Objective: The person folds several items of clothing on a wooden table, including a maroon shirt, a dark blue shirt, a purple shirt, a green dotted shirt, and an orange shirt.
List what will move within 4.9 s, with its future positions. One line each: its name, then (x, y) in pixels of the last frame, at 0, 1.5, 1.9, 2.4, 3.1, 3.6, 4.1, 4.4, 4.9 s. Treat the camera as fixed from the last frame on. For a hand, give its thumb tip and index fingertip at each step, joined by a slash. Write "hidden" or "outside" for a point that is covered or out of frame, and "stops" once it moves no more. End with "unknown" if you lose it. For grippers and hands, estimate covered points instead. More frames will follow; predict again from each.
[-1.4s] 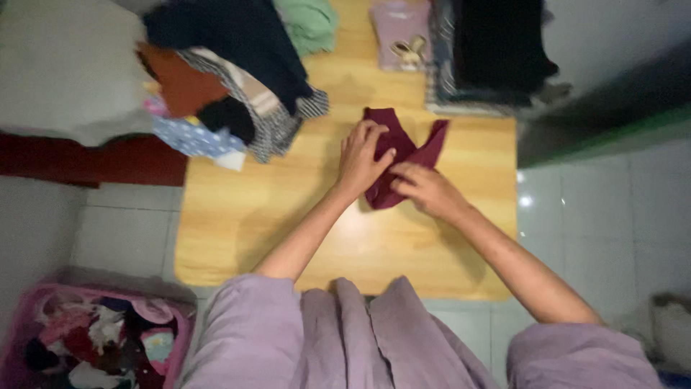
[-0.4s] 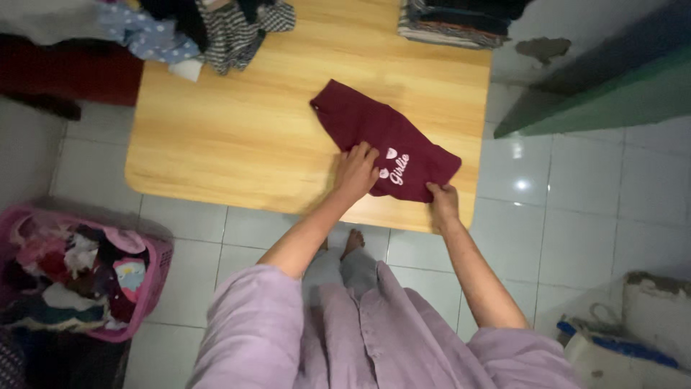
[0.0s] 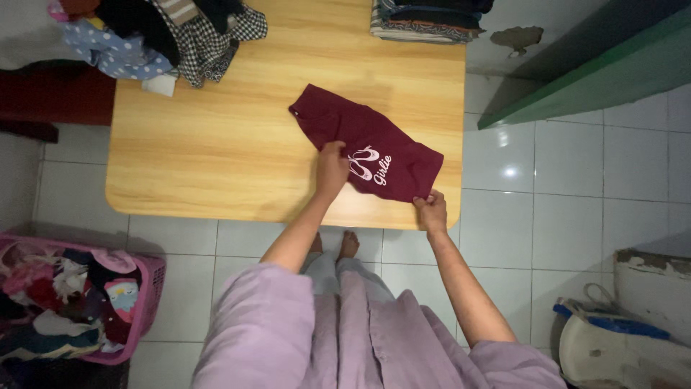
maroon ballet T-shirt: (373, 148) (366, 116) (349, 132) (354, 151) (369, 147) (370, 153) (366, 165) (372, 159) (370, 168)
left hand: (341, 157)/(342, 142) (276, 140)/(273, 132) (286, 186)/(260, 159) (288, 204)/(278, 165) (341, 188)/(330, 160) (341, 188)/(330, 162) (340, 140)/(329, 118) (342, 144)/(330, 120) (370, 150)/(363, 120)
right hand: (415, 198)/(424, 192) (454, 135)/(445, 144) (415, 185)/(429, 161) (413, 190)/(423, 167) (418, 171)/(440, 155) (434, 130)/(453, 116) (417, 133)/(434, 116) (345, 164)/(342, 142) (412, 121)/(412, 109)

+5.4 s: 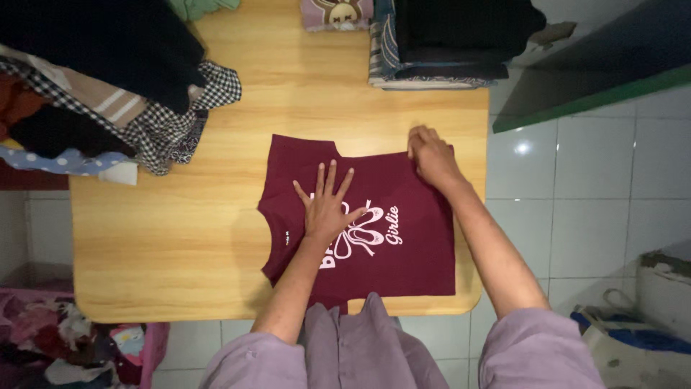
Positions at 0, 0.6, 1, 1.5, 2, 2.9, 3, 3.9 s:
maroon ballet T-shirt: (360, 225) (359, 222) (361, 229) (365, 215) (362, 202) (371, 240) (369, 210) (355, 181)
left hand: (366, 212)/(351, 168) (366, 210)/(349, 166) (325, 198)/(310, 168) (341, 267)/(336, 235) (294, 288)/(297, 262) (261, 167)/(260, 155) (254, 145)/(241, 127) (300, 226)/(293, 205)
right hand: (420, 153)/(416, 152) (419, 148)/(415, 145) (365, 192)/(362, 173) (383, 232)/(388, 215) (460, 258)/(451, 232) (491, 178)/(493, 169) (478, 168)/(491, 148) (428, 241)/(425, 226)

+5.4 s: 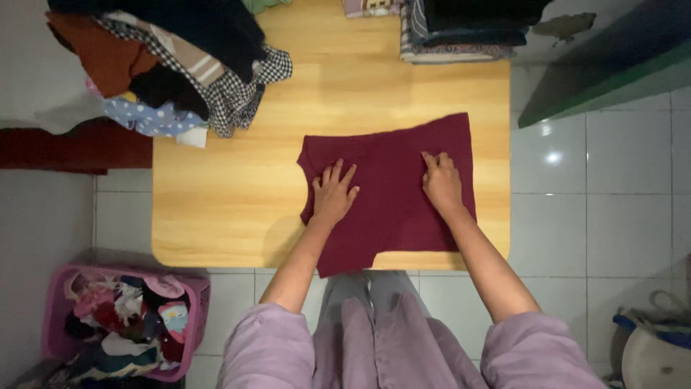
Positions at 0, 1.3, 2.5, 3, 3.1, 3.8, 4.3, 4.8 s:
maroon ballet T-shirt: (387, 192) (395, 177) (408, 174) (372, 180) (370, 186) (362, 188) (369, 169) (372, 174)
left hand: (357, 189)/(353, 164) (356, 197)/(346, 173) (339, 224)/(327, 197) (312, 266)/(317, 250) (310, 265)/(311, 258) (300, 233)/(291, 232) (306, 204)/(292, 186) (308, 185)/(298, 170)
right hand: (429, 174)/(426, 153) (365, 186)/(368, 165) (492, 227)/(502, 204) (460, 243)/(453, 232) (459, 243)/(452, 233) (435, 265)/(433, 251) (446, 199)/(454, 180) (454, 204)/(447, 191)

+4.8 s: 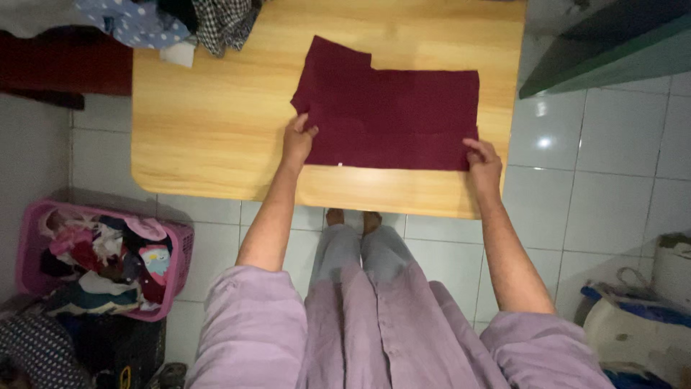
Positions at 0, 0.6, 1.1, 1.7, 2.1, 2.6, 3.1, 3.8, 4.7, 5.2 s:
maroon ballet T-shirt: (388, 119) (390, 113) (402, 136) (400, 145) (400, 134) (399, 135) (402, 133) (398, 137) (398, 130) (384, 126)
left hand: (319, 127)/(310, 110) (308, 144)/(294, 109) (339, 97)/(312, 70) (325, 143)/(337, 135) (346, 132)/(347, 109) (362, 151)/(354, 118) (344, 137)/(351, 125) (376, 139)/(361, 109) (327, 130)/(313, 132) (323, 133)/(315, 132)
right hand: (469, 156)/(464, 141) (476, 156)/(470, 140) (467, 114)/(459, 85) (482, 133)/(476, 122) (437, 126)/(441, 105) (462, 142)/(465, 118) (481, 133)/(479, 124) (442, 123)/(462, 103) (469, 134)/(480, 129) (441, 137)/(444, 123)

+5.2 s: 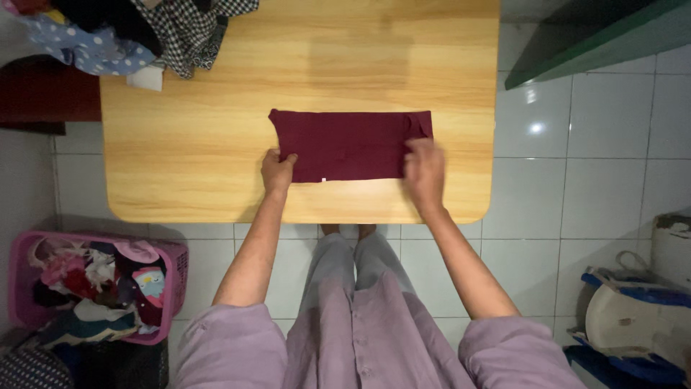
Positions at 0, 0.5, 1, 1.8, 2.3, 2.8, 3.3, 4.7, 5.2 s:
maroon ballet T-shirt: (354, 146) (364, 144) (402, 146) (403, 132) (385, 173) (343, 211) (339, 124) outside outside
left hand: (294, 154)/(287, 154) (324, 149)/(309, 127) (397, 195)/(403, 170) (393, 152)/(382, 121) (369, 163)/(364, 131) (340, 164)/(320, 116) (345, 104)/(347, 100) (297, 75)/(299, 41) (183, 60)/(159, 16)
right hand: (411, 156)/(413, 141) (387, 167)/(404, 141) (431, 150)/(426, 141) (407, 147)/(425, 126) (404, 160)/(405, 149) (377, 162)/(369, 149) (405, 77)/(409, 70) (352, 57)/(346, 16) outside

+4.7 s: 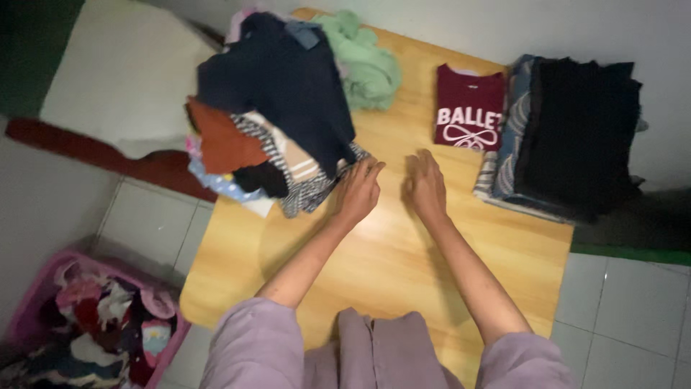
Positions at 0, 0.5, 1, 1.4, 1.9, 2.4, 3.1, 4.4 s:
dark blue shirt with bow: (286, 86) (283, 67) (369, 94) (402, 215) (433, 281) (416, 198) (401, 228) (414, 241)
left hand: (373, 182)/(381, 163) (305, 158)/(305, 133) (310, 165)/(308, 138) (388, 204)/(381, 166) (383, 241)/(391, 222) (354, 184)/(368, 167) (334, 258)/(338, 252) (379, 235)/(376, 201)
right hand: (410, 179)/(413, 154) (324, 124)/(327, 111) (444, 86)/(446, 85) (429, 177)/(431, 173) (474, 257)/(477, 239) (500, 217)/(500, 201) (455, 291)/(451, 285) (468, 208)/(473, 201)

